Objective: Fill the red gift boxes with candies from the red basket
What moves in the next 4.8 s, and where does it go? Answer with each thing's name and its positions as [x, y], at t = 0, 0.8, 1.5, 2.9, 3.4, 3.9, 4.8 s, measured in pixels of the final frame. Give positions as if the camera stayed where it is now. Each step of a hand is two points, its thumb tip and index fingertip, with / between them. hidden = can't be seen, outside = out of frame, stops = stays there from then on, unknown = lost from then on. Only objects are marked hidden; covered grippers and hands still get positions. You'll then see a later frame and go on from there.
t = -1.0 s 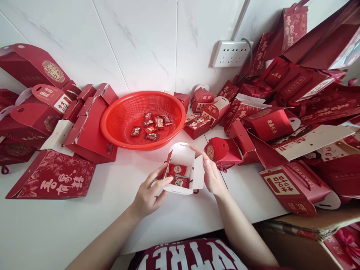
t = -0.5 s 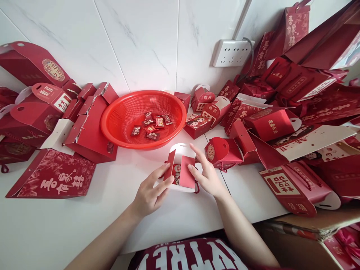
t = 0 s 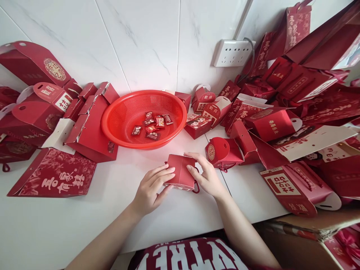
red gift box with double-happiness panel: [181, 173] [179, 172] [175, 181] [149, 186] [47, 166] outside [10, 83]
left hand: [169, 184]/[175, 176] [164, 179]/[172, 167] [173, 194]/[172, 172] [148, 195]/[146, 174] unknown
right hand: [190, 166]/[185, 155] [192, 166]/[181, 161] [183, 192]/[179, 174] [184, 185]/[175, 178] [183, 187]/[174, 182] [181, 188]/[173, 183] [182, 184]/[173, 179]

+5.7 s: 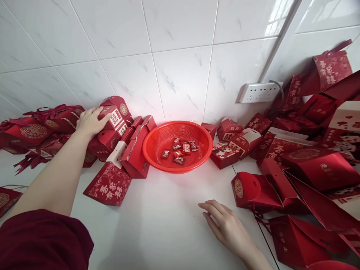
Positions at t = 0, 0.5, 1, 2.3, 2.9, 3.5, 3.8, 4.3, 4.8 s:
red gift box with gold round emblem: [256, 192] [256, 192] [252, 190] [199, 209] [203, 204] [202, 196] [200, 200] [205, 180] [210, 195]
left hand: [115, 121]/[100, 109] [144, 118]/[137, 98] [185, 178]/[188, 159] [198, 202]/[200, 188] [208, 202]/[200, 158] [189, 170]/[178, 183] [191, 171]/[195, 173] [185, 168]/[193, 157] [188, 170]/[187, 172]
right hand: [209, 215]/[200, 208] [211, 212]/[203, 205] [260, 180]/[255, 171] [211, 197]/[207, 189] [210, 181]/[224, 195] [226, 178]/[227, 185] [234, 206]/[230, 211] [234, 185]/[232, 194] [251, 201]/[248, 212]

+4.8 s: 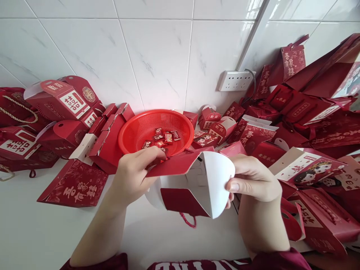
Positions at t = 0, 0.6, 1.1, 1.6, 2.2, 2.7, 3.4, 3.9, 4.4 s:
red gift box with gold round emblem: [188, 184] [174, 172] [174, 169] [183, 181] [174, 185] [175, 186] [175, 182] [177, 183] [181, 179]
left hand: [165, 162]/[164, 164] [158, 154]/[142, 172] [154, 151]/[137, 170] [155, 181]/[140, 204] [163, 164]/[157, 171] [170, 187]/[173, 170] [155, 164]/[157, 152] [160, 136]/[156, 134] [162, 134]/[161, 131]
right hand: [224, 186]/[222, 196] [186, 189]/[180, 167] [204, 182]/[203, 191] [224, 169]/[220, 177] [196, 187]/[198, 198] [189, 191]/[177, 167] [194, 188]/[189, 170] [196, 189]/[194, 174] [198, 190]/[199, 173]

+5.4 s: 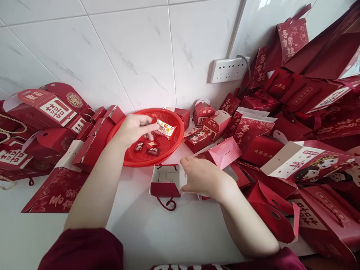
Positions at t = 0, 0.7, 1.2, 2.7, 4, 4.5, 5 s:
red gift box with gold round emblem: [166, 181] [156, 185] [156, 185] [156, 185] [156, 185] [156, 188] [154, 185]
white floral candy packet: [164, 128] [156, 156] [156, 157] [157, 152] [151, 161] [158, 176] hidden
left hand: [159, 128]/[158, 132] [147, 154]/[152, 156] [145, 155]/[152, 158] [148, 162]/[146, 169] [156, 168]/[161, 160] [156, 177]/[159, 172] [140, 136]/[138, 143]
right hand: [184, 188]/[185, 174] [163, 164]/[166, 162] [159, 162]/[164, 165] [161, 159]/[163, 160] [159, 160]/[160, 160] [164, 174]/[160, 175] [159, 188]/[160, 184]

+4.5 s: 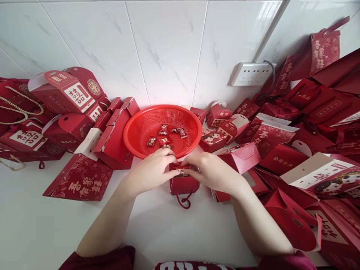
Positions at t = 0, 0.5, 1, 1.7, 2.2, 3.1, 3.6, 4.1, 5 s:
red gift box with gold round emblem: [184, 181] [182, 179] [185, 177] [192, 179] [190, 183] [190, 189] [188, 186] stops
handful of red wrapped candies: [151, 142] [151, 142] [157, 135] [162, 129] [176, 163] [180, 183] stops
left hand: [182, 171]/[181, 166] [165, 128]/[160, 136] unknown
right hand: [189, 169]/[184, 169] [185, 182]/[185, 179] [200, 182]/[192, 185] [199, 169]/[199, 173] [204, 173]/[200, 171] [204, 188]/[186, 162] [204, 186]/[190, 170] [203, 182]/[193, 174] [206, 182]/[188, 169]

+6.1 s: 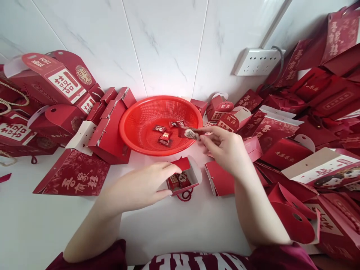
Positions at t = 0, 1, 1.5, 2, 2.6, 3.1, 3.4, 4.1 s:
red gift box with gold round emblem: [183, 178] [176, 177] [174, 175] [176, 180] [178, 186] [181, 191] [182, 192] [182, 183]
red and white wrapped candy: [190, 134] [181, 139] stops
small red wrapped candy: [174, 124] [174, 124] [172, 126] [173, 127] [168, 132] [181, 170] [178, 175] hidden
left hand: [170, 190]/[181, 174] [167, 182]/[174, 180] [164, 176]/[170, 179] unknown
right hand: [202, 137]/[200, 133] [172, 117]/[174, 115] [171, 126]/[172, 124] [172, 127]/[174, 125] [170, 141]/[171, 133] [188, 183]/[186, 168] [183, 180]/[181, 169] [188, 205]/[184, 179]

